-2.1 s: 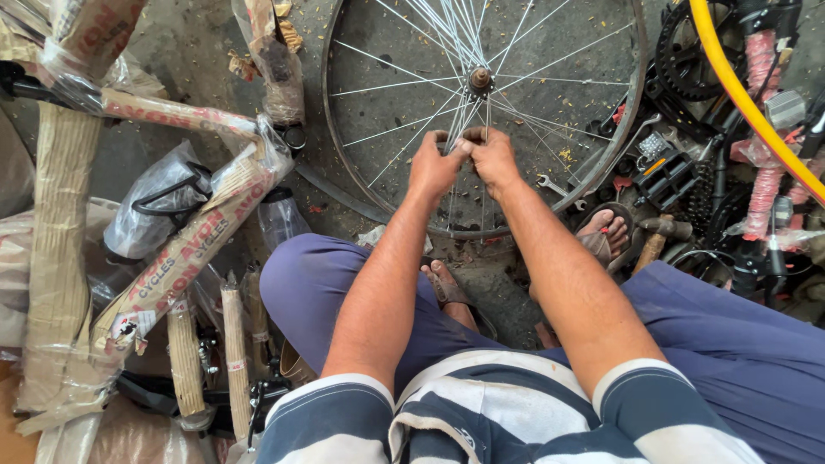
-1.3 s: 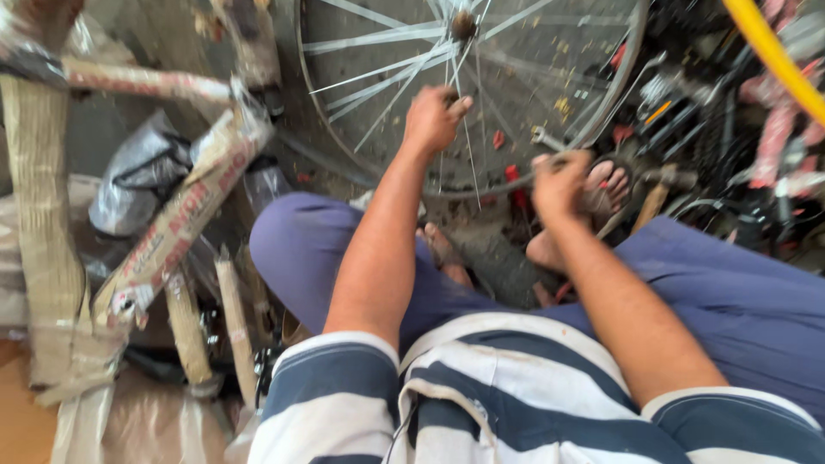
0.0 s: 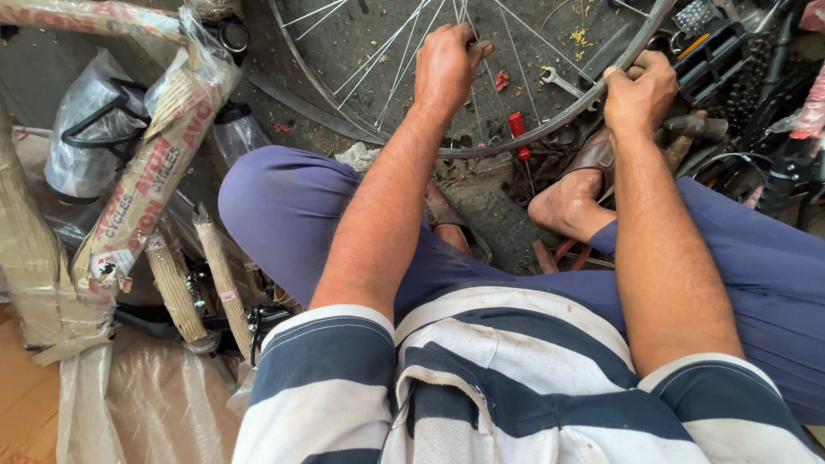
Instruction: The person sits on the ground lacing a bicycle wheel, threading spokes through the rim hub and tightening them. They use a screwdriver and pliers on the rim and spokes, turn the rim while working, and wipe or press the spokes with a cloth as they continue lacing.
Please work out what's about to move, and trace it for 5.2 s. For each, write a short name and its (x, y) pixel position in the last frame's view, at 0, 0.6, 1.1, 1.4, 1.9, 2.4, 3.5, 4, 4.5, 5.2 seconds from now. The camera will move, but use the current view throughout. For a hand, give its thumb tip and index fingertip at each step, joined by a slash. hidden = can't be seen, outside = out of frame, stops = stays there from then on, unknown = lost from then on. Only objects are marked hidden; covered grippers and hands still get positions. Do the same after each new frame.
spoked bicycle wheel without tire: (467, 19) (464, 5) outside outside outside outside (451, 73) (401, 100) (347, 28) (393, 77)
left hand: (497, 39)/(478, 31) (498, 50)/(473, 43) (539, 108)/(519, 101) (567, 104)/(552, 89) (529, 154)/(522, 123) (541, 133)/(538, 103) (493, 182)/(486, 139) (424, 205)/(425, 154) (435, 196)/(425, 145) (505, 191)/(500, 132)
right hand: (610, 67)/(628, 55) (615, 59)/(633, 45) outside (573, 96)/(575, 91) (543, 100)/(544, 93) (614, 215)/(629, 211) (573, 207)/(611, 192) (566, 109)/(567, 98) (545, 110)/(548, 109) (570, 224)/(566, 179)

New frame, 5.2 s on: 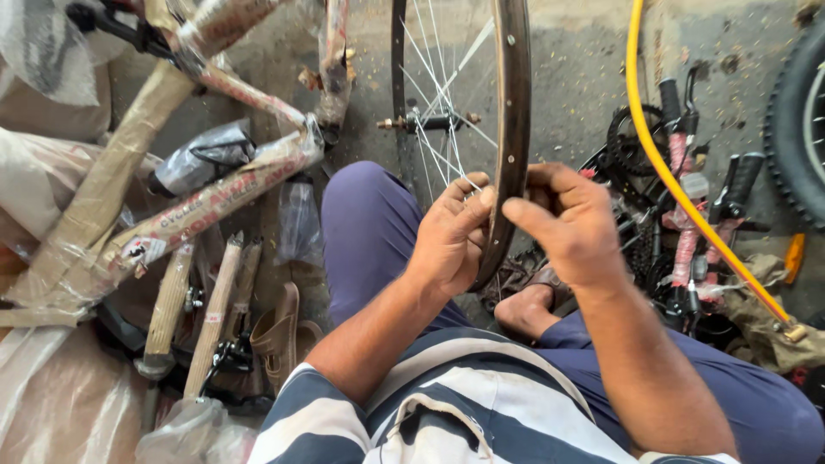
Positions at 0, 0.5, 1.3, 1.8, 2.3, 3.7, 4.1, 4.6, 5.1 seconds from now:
spoked bicycle wheel without tire: (445, 122) (447, 115) (441, 115) (444, 116) (441, 128) (451, 120) (460, 117) (468, 113) (466, 114)
left hand: (484, 194)/(484, 178) (488, 201)/(490, 188) (484, 195)/(502, 190) (487, 192)/(503, 188) (489, 201)/(502, 201) (482, 193)/(474, 183) (507, 213)/(510, 212) (517, 183)/(516, 172) (516, 182)/(517, 171)
right hand: (514, 206)/(514, 185) (501, 201)/(510, 169) (492, 209)/(503, 162) (498, 217)/(510, 166) (503, 228)/(513, 173) (519, 200)/(539, 144) (538, 179)/(557, 139) (567, 245)/(567, 239) (564, 243)/(562, 230)

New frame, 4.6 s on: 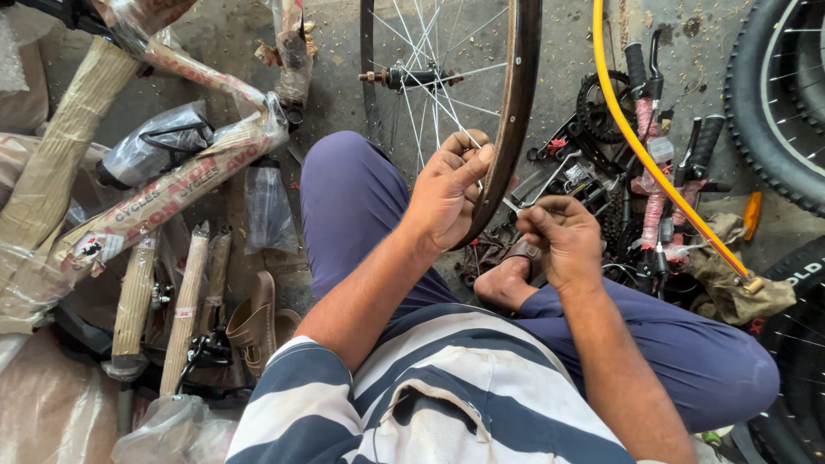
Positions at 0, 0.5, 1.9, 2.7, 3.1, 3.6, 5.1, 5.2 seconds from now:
spoked bicycle wheel without tire: (432, 77) (431, 78) (460, 174) (443, 157) (438, 154) (422, 126) (394, 117) (416, 151)
dark greasy rag: (483, 255) (483, 255) (483, 255) (517, 240) (611, 229) hidden hidden hidden
left hand: (485, 148)/(484, 138) (484, 147)/(485, 137) (452, 175)/(456, 153) (441, 165)/(443, 145) (433, 167)/(438, 148) (428, 169)/(431, 154) (412, 195)/(412, 179) (429, 210)/(425, 189)
right hand: (538, 211)/(538, 205) (534, 205)/(531, 192) (504, 179)/(514, 179) (537, 235)/(533, 230) (645, 235)/(641, 226) (712, 282)/(715, 271) (607, 207)/(608, 197) (626, 192)/(627, 182)

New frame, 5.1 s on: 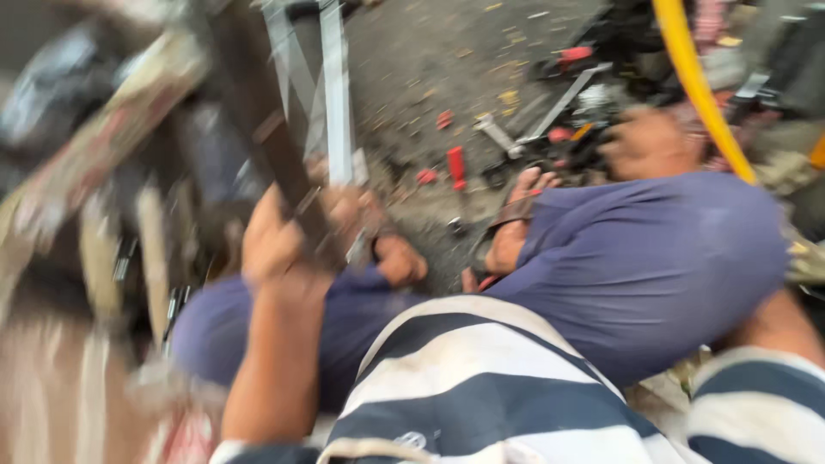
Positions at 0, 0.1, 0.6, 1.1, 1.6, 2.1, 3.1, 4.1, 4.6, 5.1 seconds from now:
spoked bicycle wheel without tire: (277, 90) (321, 129) (346, 128) (472, 75) (483, 97) (461, 145) (479, 149) stops
small plastic bag of spoke nipples: hidden hidden hidden hidden hidden (194, 171) (360, 177) (384, 185) (384, 187) (374, 185)
left hand: (302, 218)/(320, 175) (332, 232)/(339, 186) (469, 285)/(453, 241) (294, 163)/(285, 159) (312, 170)/(301, 162) (208, 175)/(183, 155) (361, 231)/(320, 175) (371, 235)/(357, 206) (374, 220)/(361, 191) (373, 216)/(356, 178)
right hand: (615, 155)/(620, 140) (640, 143)/(644, 128) (501, 211)/(490, 184) (601, 211)/(646, 189) (594, 212)/(694, 148) (472, 250)/(498, 195) (392, 169)/(374, 156) (432, 131)/(400, 143) (432, 139)/(396, 151) (423, 149)/(397, 150)

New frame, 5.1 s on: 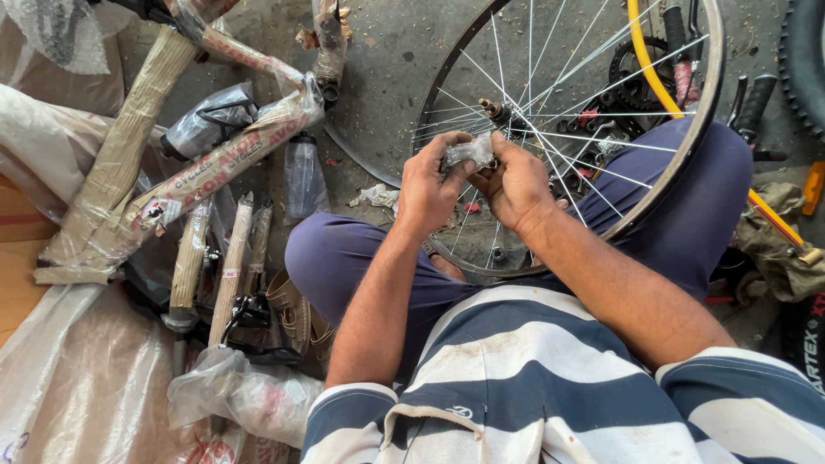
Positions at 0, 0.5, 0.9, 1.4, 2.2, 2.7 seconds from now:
spoked bicycle wheel without tire: (548, 126) (548, 126) (548, 126) (540, 117) (500, 99) (439, 81)
small plastic bag of spoke nipples: (469, 152) (465, 153) (453, 148) (404, 143) hidden hidden
left hand: (473, 162)/(465, 133) (470, 163)/(458, 130) (480, 177)/(456, 120) (418, 147)/(423, 121) (347, 227)/(345, 226) (289, 210)/(276, 187)
right hand: (503, 134)/(482, 138) (502, 134)/(482, 138) (502, 134)/(480, 142) (610, 122)/(608, 158) (650, 11)/(646, 33) outside

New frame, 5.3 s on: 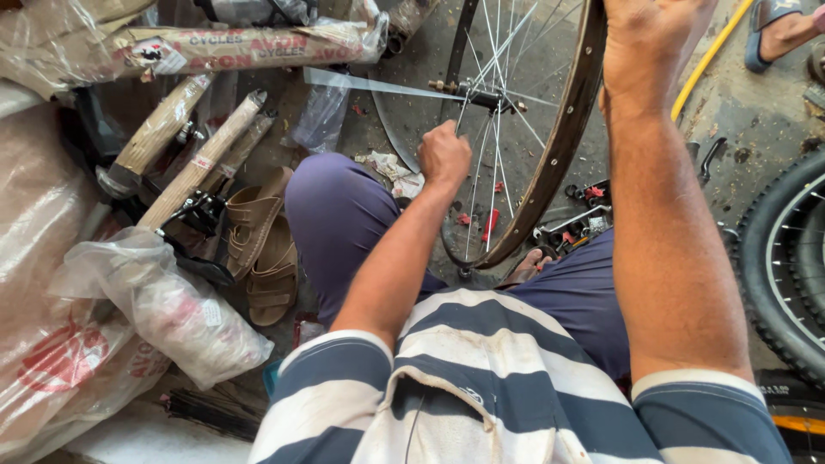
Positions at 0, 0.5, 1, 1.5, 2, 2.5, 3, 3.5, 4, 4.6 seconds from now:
spoked bicycle wheel without tire: (490, 101) (491, 98) (494, 96) (514, 82) (513, 100) (520, 102) (517, 88) (520, 99) (517, 97) (511, 100)
left hand: (463, 133)/(456, 131) (463, 104)/(451, 113) (450, 116)/(446, 114) (487, 165)/(476, 164) (521, 171)/(523, 165) (544, 168)/(544, 161) (557, 134)/(555, 136) (552, 155)/(549, 153) stops

